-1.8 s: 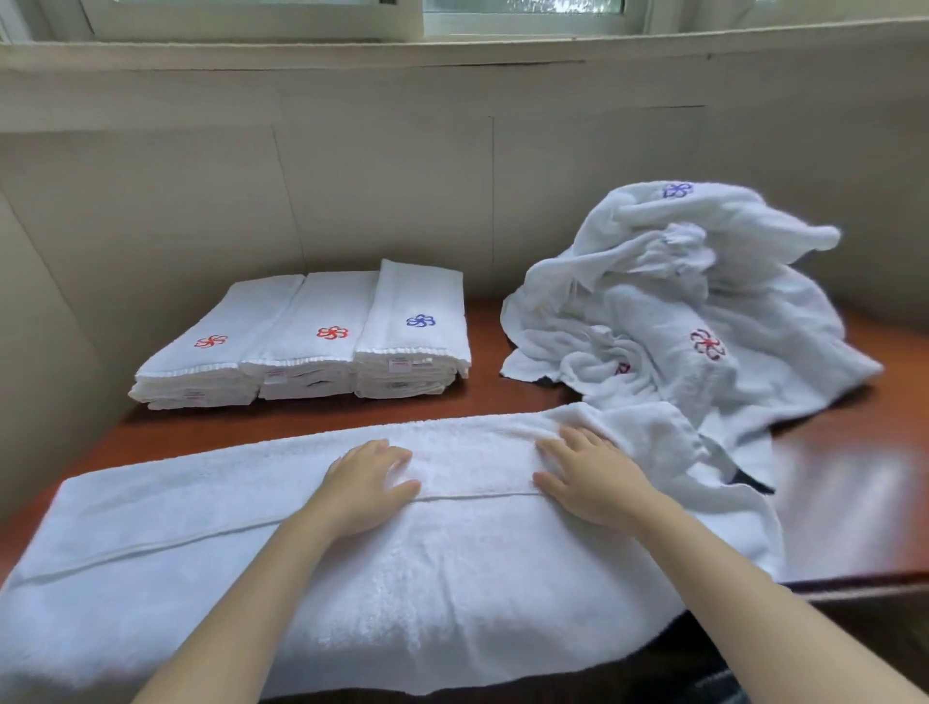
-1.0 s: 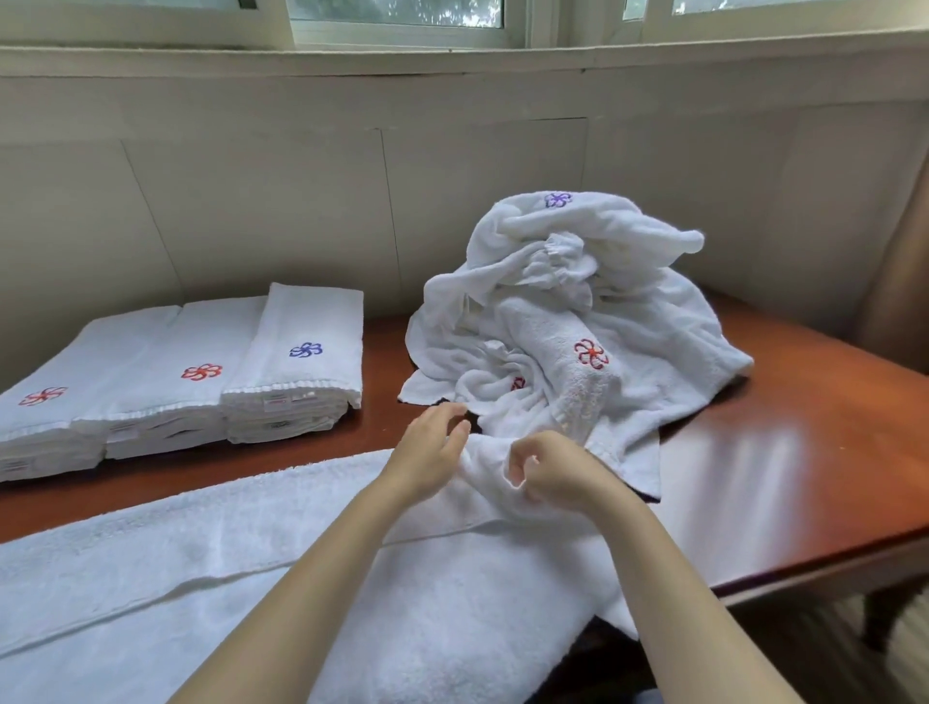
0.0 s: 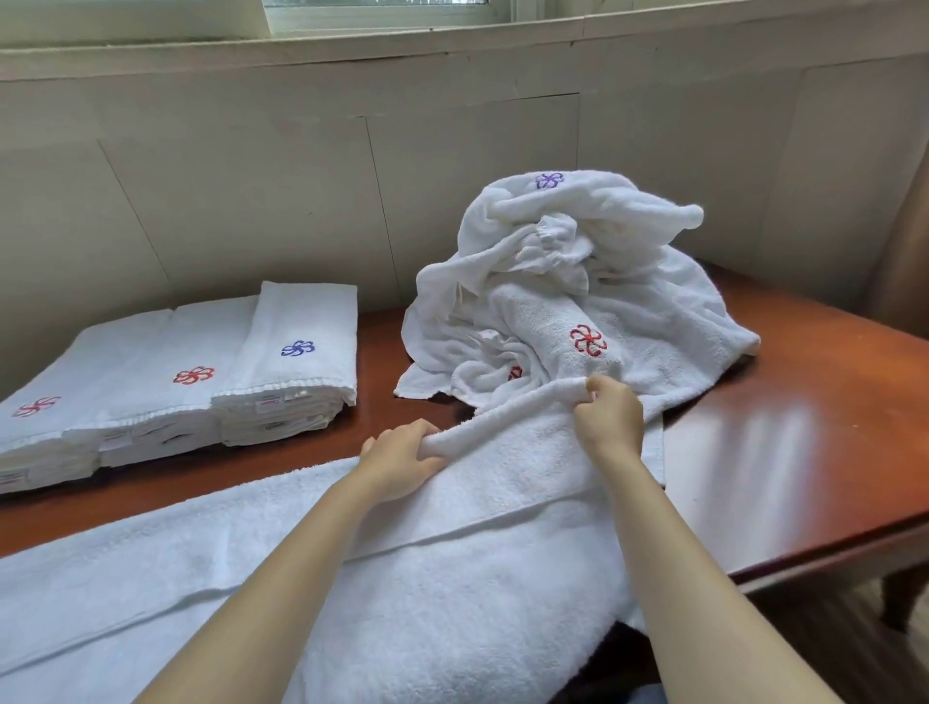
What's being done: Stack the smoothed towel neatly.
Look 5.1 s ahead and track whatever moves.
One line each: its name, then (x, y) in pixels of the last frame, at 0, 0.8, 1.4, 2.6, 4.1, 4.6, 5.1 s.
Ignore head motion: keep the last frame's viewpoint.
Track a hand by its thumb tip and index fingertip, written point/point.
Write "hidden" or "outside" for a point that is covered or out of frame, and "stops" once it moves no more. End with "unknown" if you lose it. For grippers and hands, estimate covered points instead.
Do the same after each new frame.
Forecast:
white towel with red flower: (239, 569) (330, 602) (255, 613) (255, 536) (285, 535) (292, 535) (302, 534)
left hand: (445, 451)/(438, 429) (256, 565)/(249, 513) outside outside (260, 479)/(267, 482) (257, 483)/(260, 482) (215, 499)/(219, 484)
right hand: (592, 409)/(584, 388) (379, 506)/(388, 476) outside (274, 485)/(281, 485) (561, 410)/(549, 395) (584, 409)/(570, 372) (402, 490)/(399, 456)

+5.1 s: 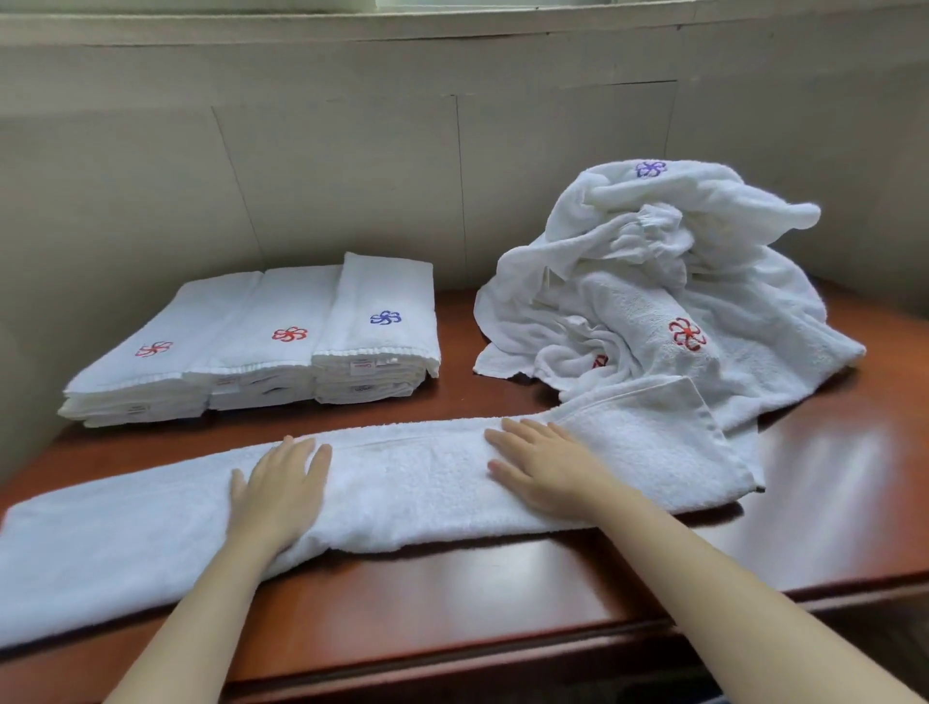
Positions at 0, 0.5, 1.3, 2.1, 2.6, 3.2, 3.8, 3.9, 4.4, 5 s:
white towel with red flower: (392, 491) (400, 485) (440, 477) (477, 481) (430, 487) (491, 473) (543, 468) (543, 469) (430, 470) (437, 474)
left hand: (316, 449)/(314, 437) (299, 452)/(295, 435) (0, 557)/outside (280, 429)/(273, 385) (332, 428)/(351, 424) (378, 448)/(329, 421) (440, 462)/(417, 466) (433, 470)/(413, 465) (292, 455)/(269, 474) (302, 495)/(288, 488)
right hand: (490, 461)/(484, 430) (477, 453)/(473, 426) (320, 499)/(315, 458) (385, 390)/(350, 430) (488, 438)/(479, 428) (544, 409)/(563, 423) (696, 424)/(693, 417) (696, 422)/(692, 418) (561, 407)/(561, 404) (587, 439)/(593, 399)

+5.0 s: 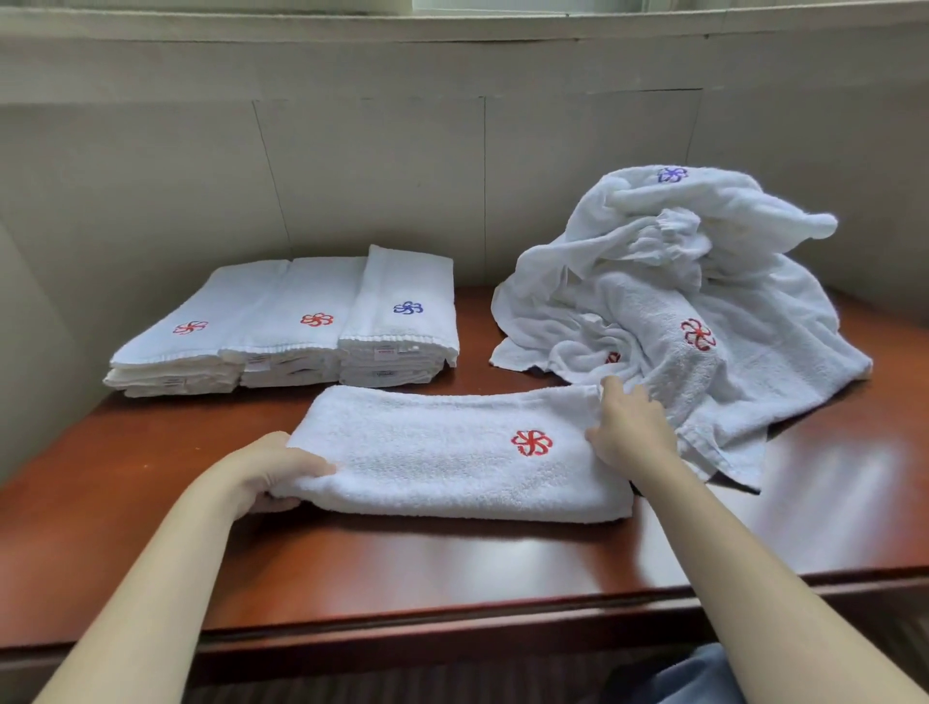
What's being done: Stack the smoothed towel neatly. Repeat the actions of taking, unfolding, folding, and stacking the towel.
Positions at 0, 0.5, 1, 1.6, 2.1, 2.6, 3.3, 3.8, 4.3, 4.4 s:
white towel with red flower: (457, 454) (382, 468) (378, 507) (315, 440) (204, 271) (244, 335) (236, 314) (226, 312) (224, 299) (224, 299)
left hand: (331, 466)/(318, 459) (264, 434)/(204, 448) (280, 452)/(265, 421) (187, 306)/(166, 268) (101, 133)/(79, 103) (200, 288)/(191, 304) (175, 312)/(182, 328) (135, 332)/(136, 340) (174, 388)/(158, 342) (188, 389)/(180, 347)
right hand: (601, 429)/(608, 392) (458, 448)/(487, 449) (369, 419)/(390, 425) (296, 316)/(298, 324) (216, 170)/(219, 176) (273, 278)/(275, 256) (248, 289)/(254, 288) (207, 321)/(236, 316) (241, 369)/(241, 354) (282, 374)/(284, 363)

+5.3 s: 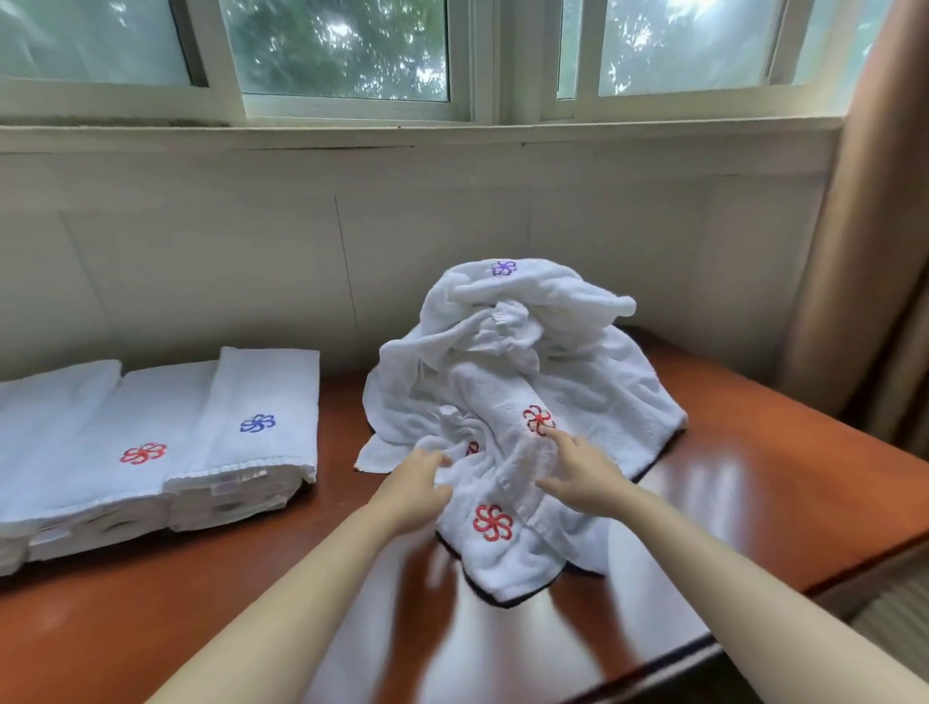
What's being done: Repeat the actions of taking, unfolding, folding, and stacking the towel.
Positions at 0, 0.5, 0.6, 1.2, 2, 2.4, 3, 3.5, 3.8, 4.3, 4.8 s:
white towel with blue flower: (491, 331) (491, 331) (491, 331) (479, 343) (435, 382) (392, 417) (339, 472) (343, 479) (339, 467) (378, 553) (363, 566)
white towel with purple flower: (525, 287) (525, 287) (525, 287) (525, 287) (500, 322) (451, 303) (537, 345) (531, 287) (517, 275) (498, 306) (490, 317)
left hand: (445, 484)/(449, 458) (508, 455)/(501, 436) (493, 421)/(489, 405) (508, 338)/(511, 352) (376, 361)/(395, 355) (239, 310)/(222, 303) (156, 405)/(160, 400) (423, 407)/(391, 371) (415, 388)/(409, 383) (311, 545)/(315, 547) (224, 602)/(239, 587)
right hand: (537, 477)/(543, 426) (548, 455)/(538, 439) (552, 413)/(544, 403) (510, 366)/(503, 368) (500, 380)/(499, 313) (511, 310)/(510, 295) (540, 280)/(549, 283) (564, 226)/(564, 223) (519, 287)/(511, 267) (515, 347)/(506, 310) (327, 590)/(339, 543)

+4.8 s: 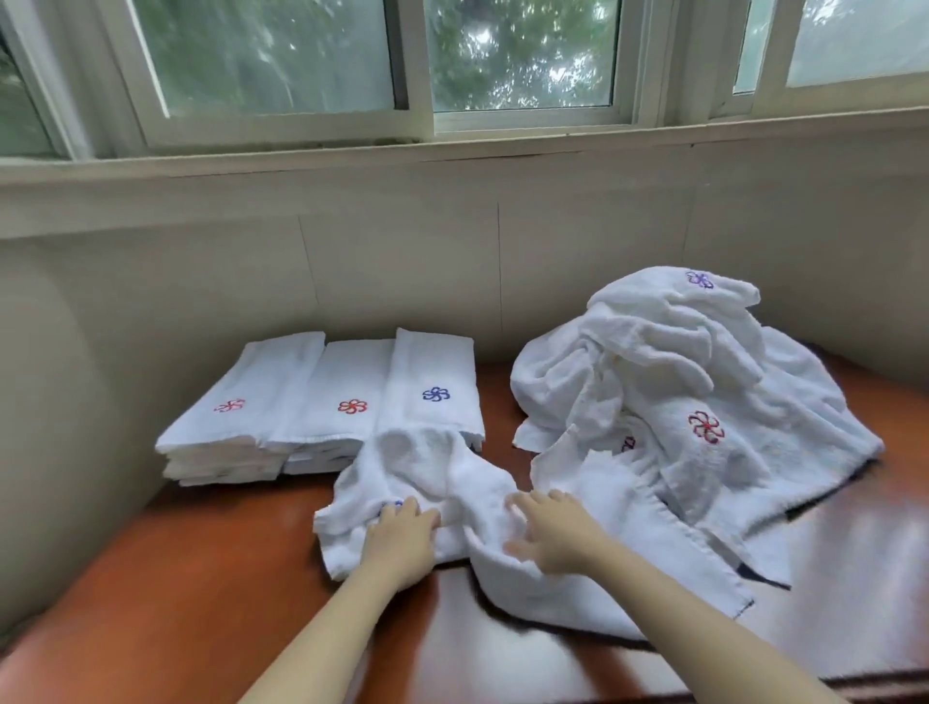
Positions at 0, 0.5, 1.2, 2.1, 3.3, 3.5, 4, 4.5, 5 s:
white towel with blue flower: (501, 537) (454, 595) (477, 615) (433, 456) (423, 608) (414, 612) (417, 612) (399, 645) (437, 632)
left hand: (422, 533)/(429, 524) (212, 623)/(224, 614) (411, 554)/(455, 509) (239, 319)/(235, 332) (293, 602)/(303, 572) (336, 603)/(321, 552) (335, 594)/(307, 550) (241, 583)/(193, 583) (297, 533)/(309, 506)
right hand: (505, 541)/(509, 505) (581, 534)/(592, 526) (564, 596)/(597, 586) (575, 293)/(567, 291) (488, 544)/(491, 527) (467, 559)/(473, 537) (470, 525)/(483, 518) (523, 539)/(542, 547) (553, 524)/(524, 481)

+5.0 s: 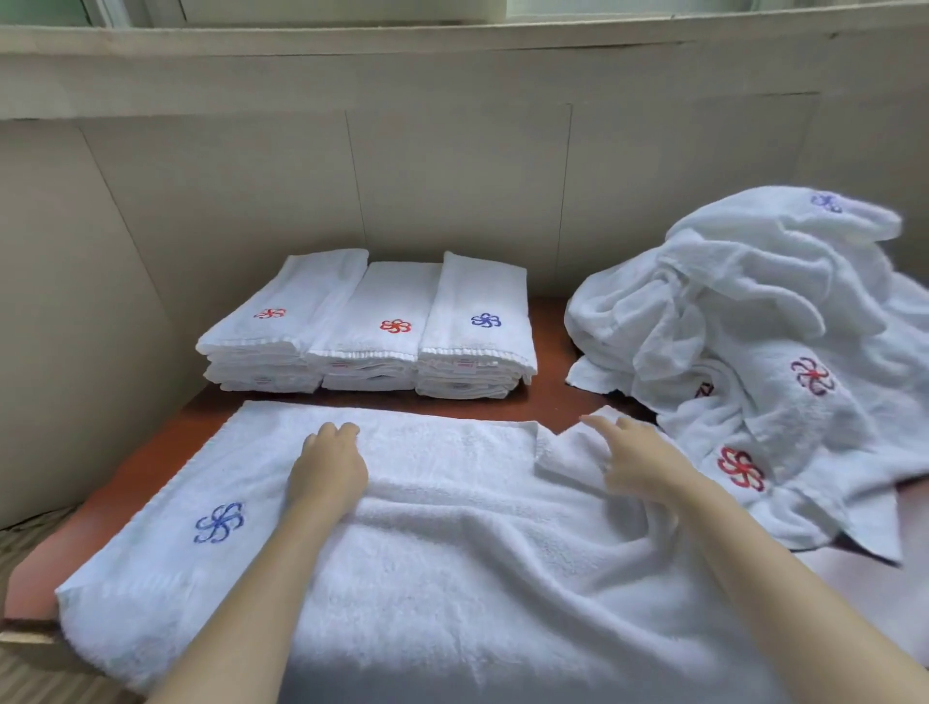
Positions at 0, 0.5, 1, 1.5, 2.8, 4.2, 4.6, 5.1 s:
white towel with blue flower: (479, 559) (473, 545) (439, 522) (433, 530) (413, 529) (417, 529) (413, 530) (416, 537)
left hand: (339, 444)/(351, 419) (319, 451)/(318, 443) (258, 443)/(263, 431) (256, 447)/(273, 432) (194, 473)/(125, 447) (175, 443)/(158, 462) (136, 431)/(124, 417) (67, 503)/(75, 463)
right hand: (613, 466)/(582, 418) (652, 416)/(660, 403) (657, 429)/(654, 404) (658, 429)/(659, 422) (423, 482)/(416, 449) (397, 465)/(414, 451) (387, 460)/(393, 452) (389, 464)/(400, 467)

